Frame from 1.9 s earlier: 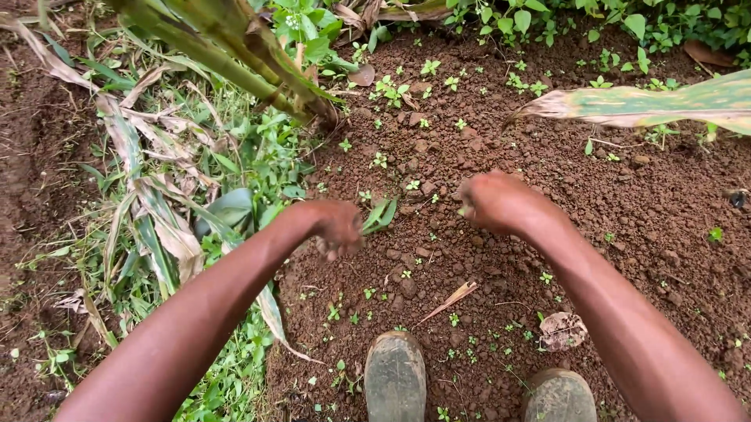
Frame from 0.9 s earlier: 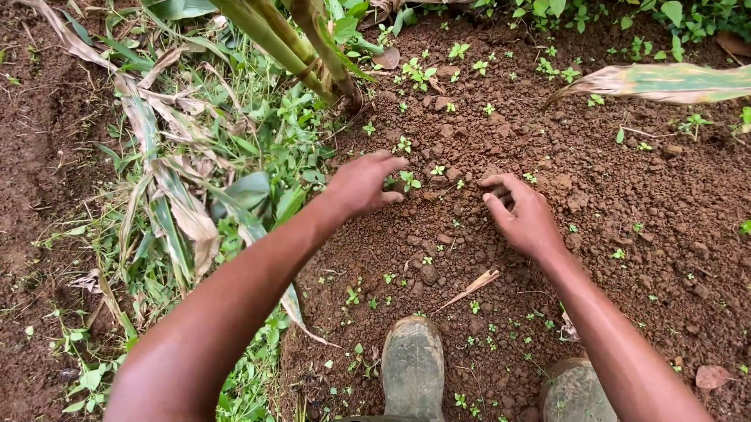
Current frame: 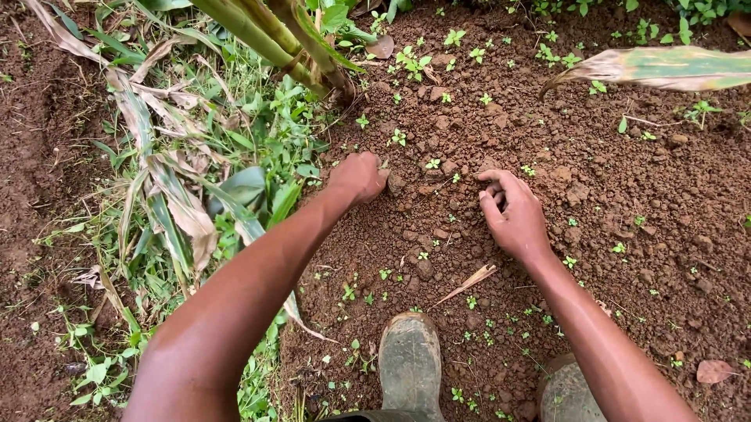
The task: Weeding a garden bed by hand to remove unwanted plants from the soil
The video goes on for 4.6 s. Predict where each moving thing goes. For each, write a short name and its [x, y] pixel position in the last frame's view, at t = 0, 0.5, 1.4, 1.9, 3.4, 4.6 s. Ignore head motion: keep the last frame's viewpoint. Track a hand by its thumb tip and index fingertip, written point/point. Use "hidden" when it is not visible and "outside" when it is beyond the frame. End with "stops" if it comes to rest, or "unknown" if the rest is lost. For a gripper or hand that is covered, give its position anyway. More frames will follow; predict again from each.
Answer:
small green weed seedlings: [384, 164] [381, 119] [347, 119] [383, 115] [367, 237] hidden
left hand: [387, 171]/[376, 173] [381, 136]/[384, 143] [344, 146]/[337, 152] [374, 133]/[369, 145] [364, 245]/[362, 243] [407, 134]/[403, 123]
right hand: [488, 198]/[481, 182] [487, 198]/[481, 183] [485, 198]/[480, 183] [467, 175]/[461, 167] [377, 206]/[359, 184] [539, 174]/[539, 163]

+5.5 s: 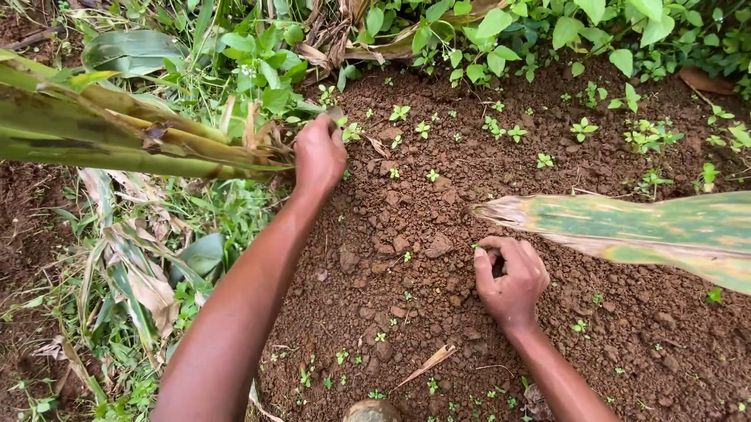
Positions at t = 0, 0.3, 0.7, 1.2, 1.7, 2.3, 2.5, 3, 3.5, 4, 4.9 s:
bunch of leafy weed seedlings: [350, 131] [363, 137] [358, 101] [394, 134] [367, 81] [404, 110] [401, 91] [422, 125] [415, 109] [380, 156] [404, 179]
left hand: [336, 136]/[344, 137] [345, 129]/[355, 126] [346, 113]/[359, 109] [388, 148]/[393, 139] [366, 95]/[371, 80] [387, 122]/[399, 104] [393, 109]/[405, 89] [413, 142]/[415, 123] [411, 122]/[418, 115] [377, 173]/[385, 161] [393, 189]/[405, 179]
right hand: [485, 249]/[482, 249] [483, 249]/[481, 250] [485, 248]/[481, 250] [484, 248]/[480, 251] [485, 249]/[480, 250] [481, 249]/[477, 248] [482, 249]/[477, 250] [482, 247]/[478, 249] [484, 246]/[479, 249] [477, 223]/[482, 213] [456, 225]/[452, 230]

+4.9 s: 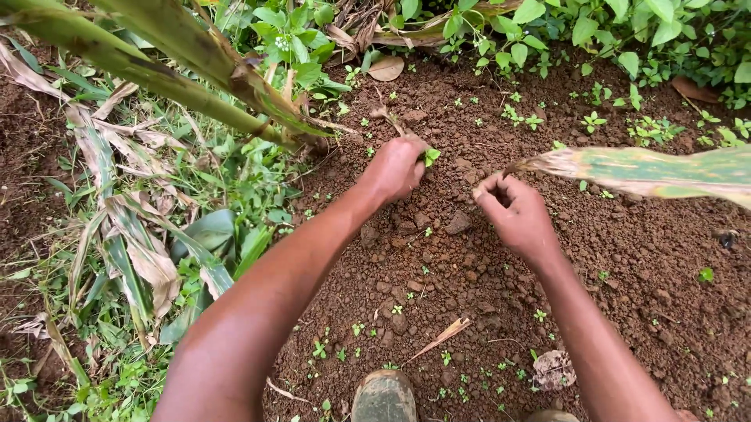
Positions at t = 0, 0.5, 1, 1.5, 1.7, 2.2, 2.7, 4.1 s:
long yellow-streaked maize leaf: [657, 172] [657, 172] [657, 172] [657, 172] [657, 172] [709, 207] [593, 208] [597, 317]
bunch of leafy weed seedlings: [431, 156] [393, 284] hidden hidden hidden hidden hidden hidden
left hand: [417, 167]/[428, 158] [393, 298]/[388, 284] [215, 247]/[213, 235] [550, 332]/[545, 319] [716, 290]/outside [576, 227]/[589, 209] [616, 243]/[575, 240] [578, 318]/[581, 288]
right hand: [483, 198]/[479, 203] [388, 291]/[363, 230] [644, 345]/[650, 355] outside outside outside [628, 311]/[599, 311] [611, 332]/[589, 305]

